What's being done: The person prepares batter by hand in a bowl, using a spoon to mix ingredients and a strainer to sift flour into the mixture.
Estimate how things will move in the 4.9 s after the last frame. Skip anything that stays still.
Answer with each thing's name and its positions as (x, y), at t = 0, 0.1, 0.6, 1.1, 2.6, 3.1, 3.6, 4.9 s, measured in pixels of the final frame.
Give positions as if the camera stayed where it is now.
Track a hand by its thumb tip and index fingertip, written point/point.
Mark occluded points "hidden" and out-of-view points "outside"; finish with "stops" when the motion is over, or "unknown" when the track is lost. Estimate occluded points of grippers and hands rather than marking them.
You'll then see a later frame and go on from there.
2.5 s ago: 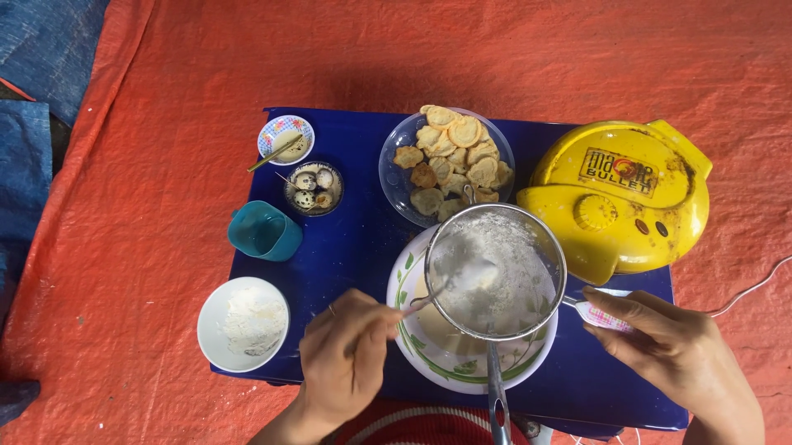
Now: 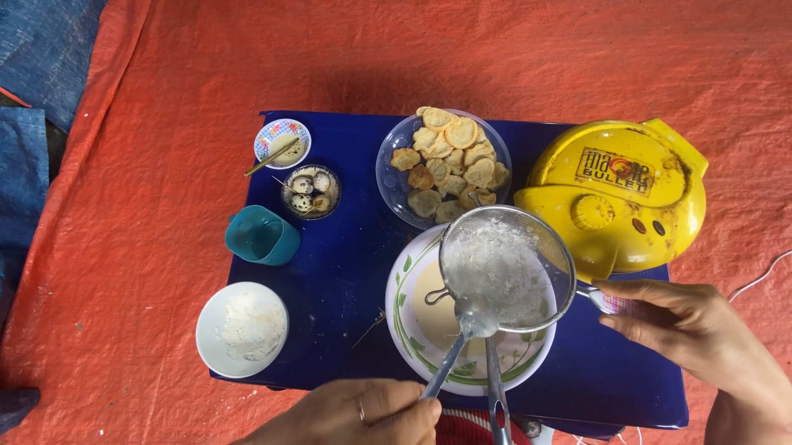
metal mesh strainer with pink handle: (510, 268) (514, 266) (518, 266) (506, 263) (490, 268) (534, 271) (549, 258) (554, 254)
metal spoon: (454, 354) (453, 359) (438, 366) (408, 329) (410, 277) (150, 328) (164, 345) (174, 356)
left hand: (442, 409)/(417, 432) (433, 422)/outside outside/(409, 401) (345, 399)/(363, 374) (340, 339)/(369, 320) (28, 374)/(95, 368) (111, 362)/(141, 363) (111, 355)/(149, 365)
right hand: (610, 333)/(600, 291) (614, 331)/(604, 288) (620, 332)/(609, 288) (610, 336)/(603, 292) (588, 333)/(580, 294) (619, 339)/(611, 297) (646, 329)/(620, 289) (656, 332)/(627, 284)

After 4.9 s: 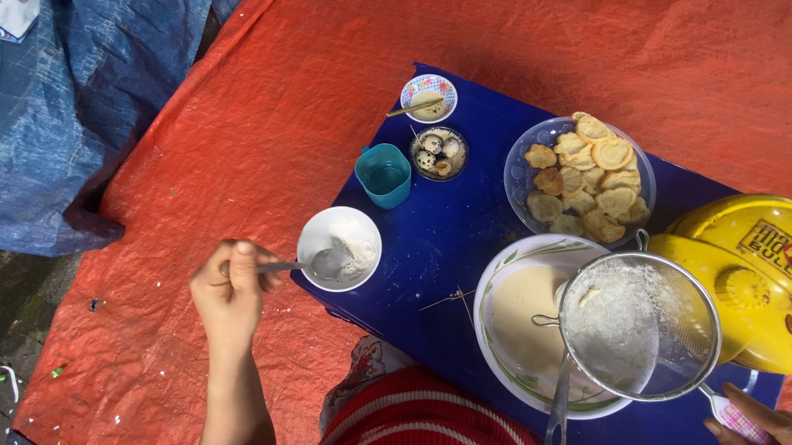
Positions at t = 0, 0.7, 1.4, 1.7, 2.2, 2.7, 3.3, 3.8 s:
metal mesh strainer with pink handle: (641, 326) (588, 315) (586, 329) (597, 328) (603, 324) (608, 323) (605, 327) (594, 324)
metal spoon: (288, 266) (393, 262) (584, 338) (576, 334) (575, 333) (579, 346) (571, 310) (583, 344)
left hand: (246, 242)/(266, 264) (310, 235)/(328, 249) (541, 356)/(554, 356) (543, 361)/(546, 352) (543, 362)/(547, 355) (530, 376)/(541, 365) (539, 355)/(547, 340) (549, 376)/(553, 377)
right hand: outside/(718, 395) (683, 420)/(687, 373) (685, 441)/(689, 395) outside/(700, 400) (694, 442)/(705, 394) (694, 441)/(710, 396) (698, 444)/(710, 396) (684, 438)/(696, 394)

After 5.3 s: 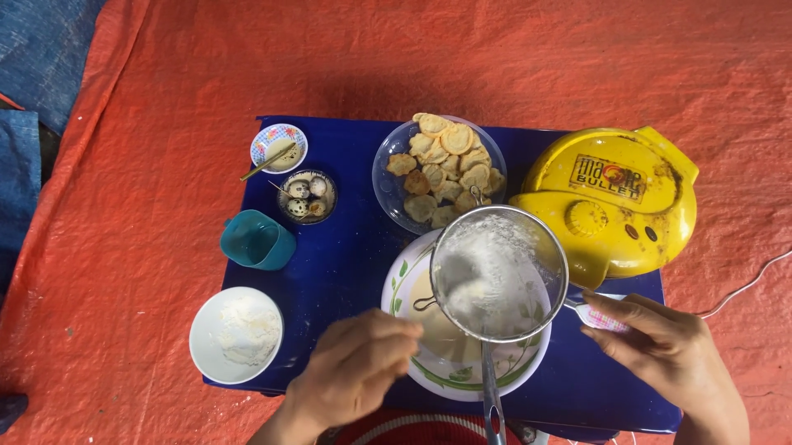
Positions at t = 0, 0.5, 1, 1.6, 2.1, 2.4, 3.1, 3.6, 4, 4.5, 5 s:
metal mesh strainer with pink handle: (501, 273) (496, 278) (489, 274) (490, 271) (484, 272) (482, 276) (485, 266) (482, 272) (481, 282) (486, 281) (486, 274)
metal spoon: (431, 311) (441, 323) (453, 328) (448, 324) (442, 305) (431, 296) (470, 348) (430, 305) (418, 284) (448, 317) (445, 331)
left hand: (407, 366)/(412, 349) (417, 373)/(425, 351) (435, 392)/(436, 368) (424, 382)/(426, 362) (414, 383)/(419, 355) (424, 368)/(420, 342) (441, 413)/(441, 410) (403, 374)/(415, 353) (376, 282)/(396, 291) (459, 383)/(434, 375) (471, 414)/(450, 390)
right hand: (593, 346)/(591, 298) (589, 350)/(585, 304) (574, 345)/(571, 298) (569, 344)/(573, 303) (567, 347)/(566, 302) (569, 349)/(566, 304) (571, 346)/(570, 300) (571, 346)/(568, 301) (575, 350)/(570, 307) (577, 352)/(573, 309) (573, 344)/(570, 302)

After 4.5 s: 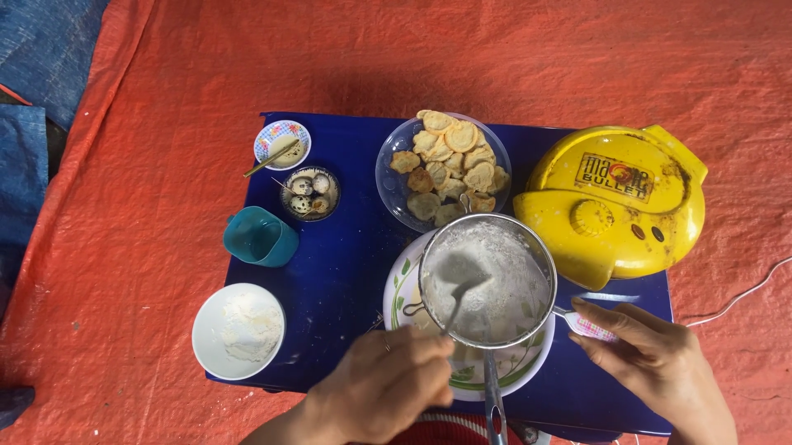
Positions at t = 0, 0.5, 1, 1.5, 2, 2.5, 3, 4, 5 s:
metal spoon: (450, 319) (448, 333) (469, 334) (435, 286) (463, 339) (456, 317) (422, 290) (432, 286) (435, 307)
left hand: (461, 385)/(436, 377) (474, 417)/(452, 393) (480, 409)/(458, 396) (436, 354)/(427, 331) (456, 392)/(441, 379) (452, 371)/(441, 363) (381, 287)/(396, 285) (416, 325)/(420, 305) (448, 373)/(426, 364)
right hand: (582, 354)/(578, 310) (577, 346)/(575, 303) (569, 348)/(570, 301) (573, 349)/(576, 303) (576, 349)/(576, 303) (582, 352)/(581, 306) (583, 354)/(579, 311) (576, 357)/(573, 312) (569, 343)/(571, 303)

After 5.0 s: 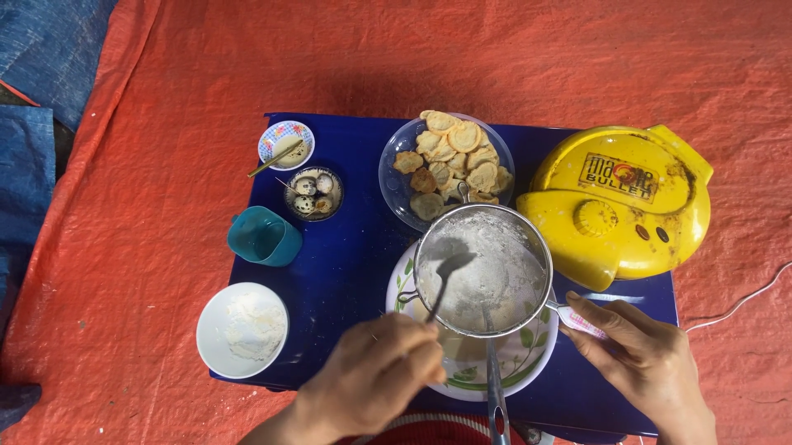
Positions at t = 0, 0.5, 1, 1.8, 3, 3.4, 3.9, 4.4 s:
metal spoon: (437, 303) (438, 295) (443, 289) (451, 311) (438, 280) (438, 288) (427, 287) (430, 288)
left hand: (450, 368)/(428, 359) (456, 365)/(441, 345) (456, 353)/(445, 338) (461, 379)/(441, 361) (451, 338)/(433, 330) (455, 352)/(432, 340) (449, 351)/(429, 338) (455, 353)/(432, 340)
right hand: (571, 341)/(574, 300) (564, 331)/(566, 301) (565, 334)/(573, 300) (564, 337)/(569, 300) (563, 336)/(569, 300) (560, 334)/(564, 298) (566, 334)/(572, 299) (561, 329)/(565, 297)

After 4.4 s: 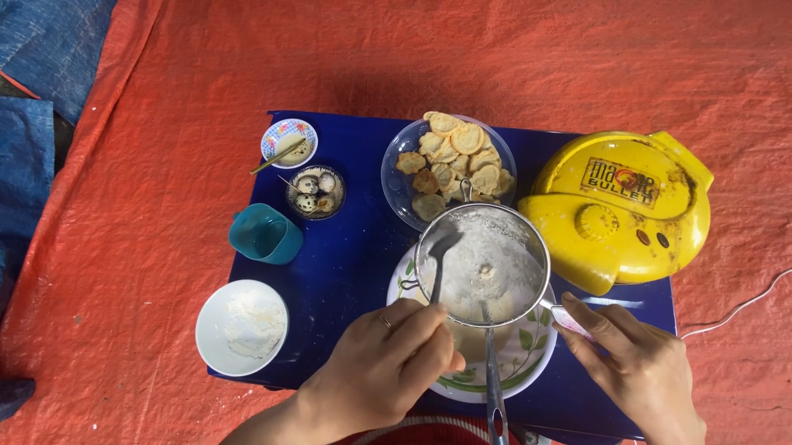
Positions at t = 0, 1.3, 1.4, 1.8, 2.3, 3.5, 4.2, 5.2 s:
metal mesh strainer with pink handle: (485, 265) (487, 283) (492, 279) (481, 275) (491, 270) (490, 266) stops
metal spoon: (437, 287) (461, 334) (433, 310) (429, 285) (419, 296) (432, 285) (423, 292) (435, 278)
left hand: (462, 352)/(438, 339) (442, 366)/(455, 349) (404, 334)/(422, 320) (395, 288)/(405, 276) (396, 326)/(406, 313) (431, 331)/(435, 328) (379, 307)/(398, 293) (424, 317)/(431, 308)
right hand: (563, 331)/(568, 299) (572, 348)/(571, 307) (575, 347)/(577, 304) (563, 345)/(566, 304) (569, 346)/(577, 307) (564, 338)/(576, 302) stops

